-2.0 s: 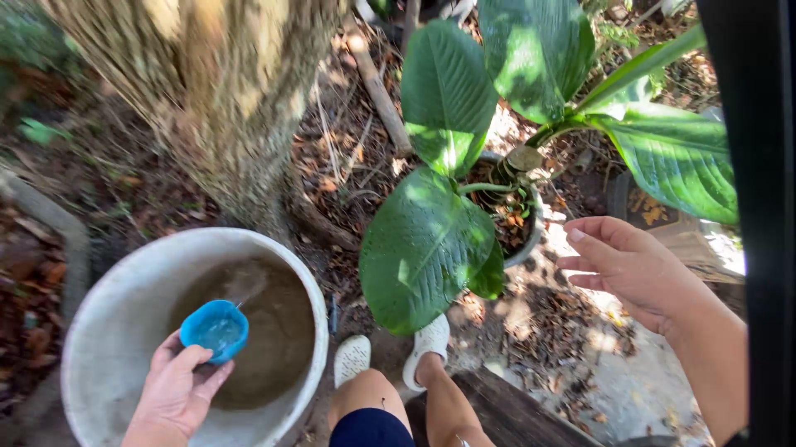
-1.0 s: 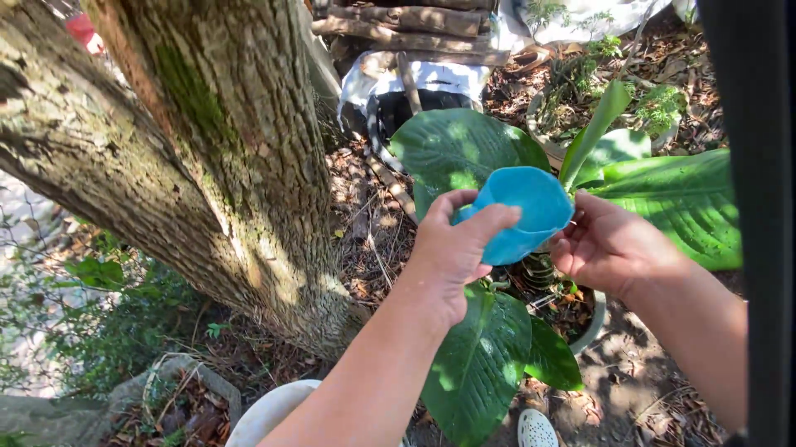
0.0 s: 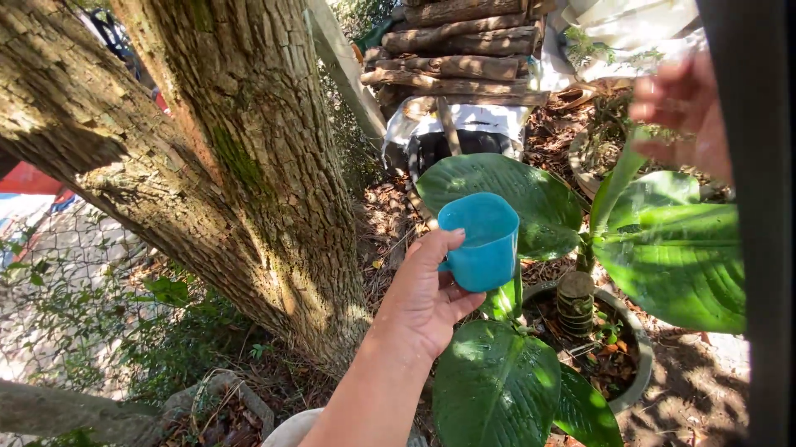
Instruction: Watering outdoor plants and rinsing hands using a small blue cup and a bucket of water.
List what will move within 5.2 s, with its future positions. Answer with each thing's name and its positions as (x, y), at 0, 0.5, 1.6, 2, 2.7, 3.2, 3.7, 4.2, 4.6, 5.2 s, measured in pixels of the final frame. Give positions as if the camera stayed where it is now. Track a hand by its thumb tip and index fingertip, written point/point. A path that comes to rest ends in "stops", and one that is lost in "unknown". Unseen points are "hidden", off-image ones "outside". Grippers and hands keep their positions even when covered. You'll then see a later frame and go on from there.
small blue plastic cup: (479, 241) (508, 247) (509, 230) (473, 240) (428, 253) (390, 265) (468, 250) (469, 240) (484, 242) (515, 217)
left hand: (453, 240)/(453, 231) (502, 250)/(473, 228) (497, 228)/(472, 213) (449, 235)/(443, 225) (426, 245)/(395, 239) (360, 262)/(368, 256) (465, 256)/(435, 231) (453, 234)/(438, 224) (474, 238)/(454, 227) (498, 213)/(479, 205)
right hand: (692, 55)/(675, 80) (556, 228)/(557, 248) (542, 211)/(545, 228) (683, 45)/(671, 52) (486, 217)/(488, 238) (499, 56)/(492, 71) (543, 223)/(537, 241) (596, 141)/(589, 155) (675, 142)/(700, 147) (575, 184)/(581, 207)

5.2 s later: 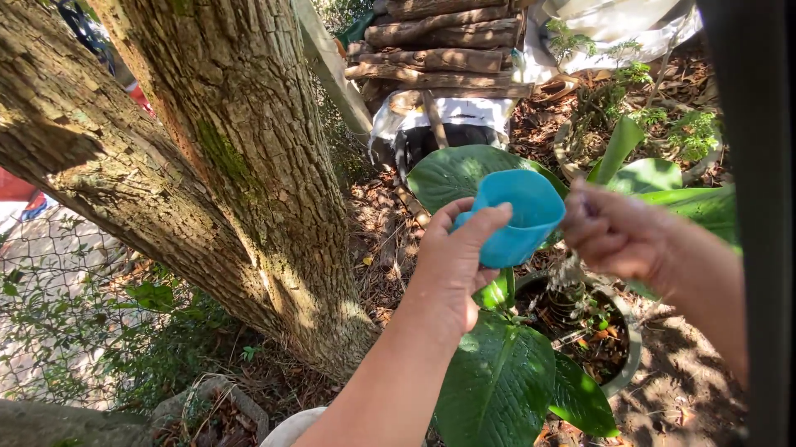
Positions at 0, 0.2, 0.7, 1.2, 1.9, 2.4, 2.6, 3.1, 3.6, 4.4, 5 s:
small blue plastic cup: (516, 217) (510, 226) (534, 233) (496, 232) (472, 241) (588, 234) (659, 220) (666, 219) (678, 234) (706, 233) (746, 267)
left hand: (500, 214)/(479, 205) (488, 218)/(478, 213) (530, 220)/(492, 216) (509, 224)/(459, 214) (451, 240)/(441, 232) (536, 227)/(565, 243) (516, 234)/(533, 250) (523, 265)/(534, 275) (559, 226)/(563, 241) (571, 226)/(581, 243) (506, 179)/(521, 187)
right hand: (572, 181)/(579, 203) (617, 122)/(620, 120) (672, 159)/(666, 180) (541, 214)/(541, 238) (612, 111)/(595, 107) (600, 284)/(586, 199) (664, 283)/(673, 178) (655, 287)/(676, 164) (660, 296)/(712, 183) (669, 295)/(741, 184) (705, 331)/(787, 225)

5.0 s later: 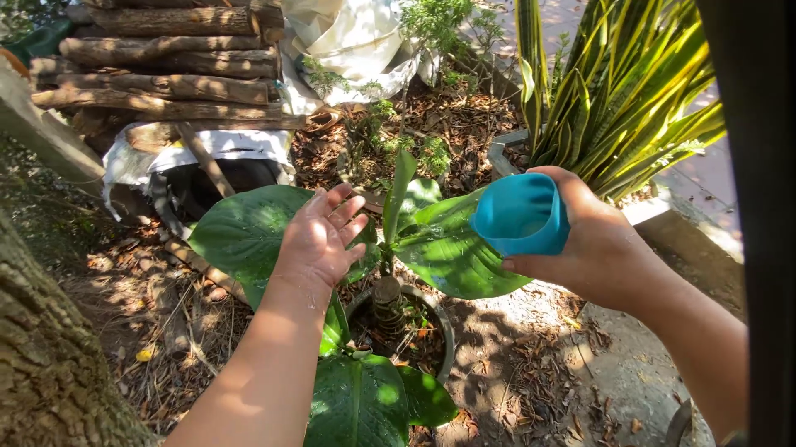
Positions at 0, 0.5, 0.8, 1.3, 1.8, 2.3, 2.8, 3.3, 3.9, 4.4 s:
small blue plastic cup: (521, 216) (413, 226) (433, 187) (496, 211) (433, 235) (468, 199) (497, 217) (419, 234) (478, 214) (478, 222)
left hand: (321, 190)/(338, 195) (346, 266)/(362, 266) (363, 242)/(369, 247) (305, 183)/(314, 191) (355, 253)/(368, 258) (394, 229)/(421, 239) (342, 204)/(364, 209) (371, 267)/(385, 273) (365, 215)/(386, 227) (339, 254)/(347, 252)
right hand: (514, 275)/(532, 178) (429, 270)/(397, 181) (433, 248)/(431, 142) (491, 267)/(501, 180) (447, 277)/(421, 188) (475, 254)/(471, 159) (500, 268)/(500, 178) (442, 276)/(397, 191) (482, 268)/(481, 181) (482, 259)/(470, 181)

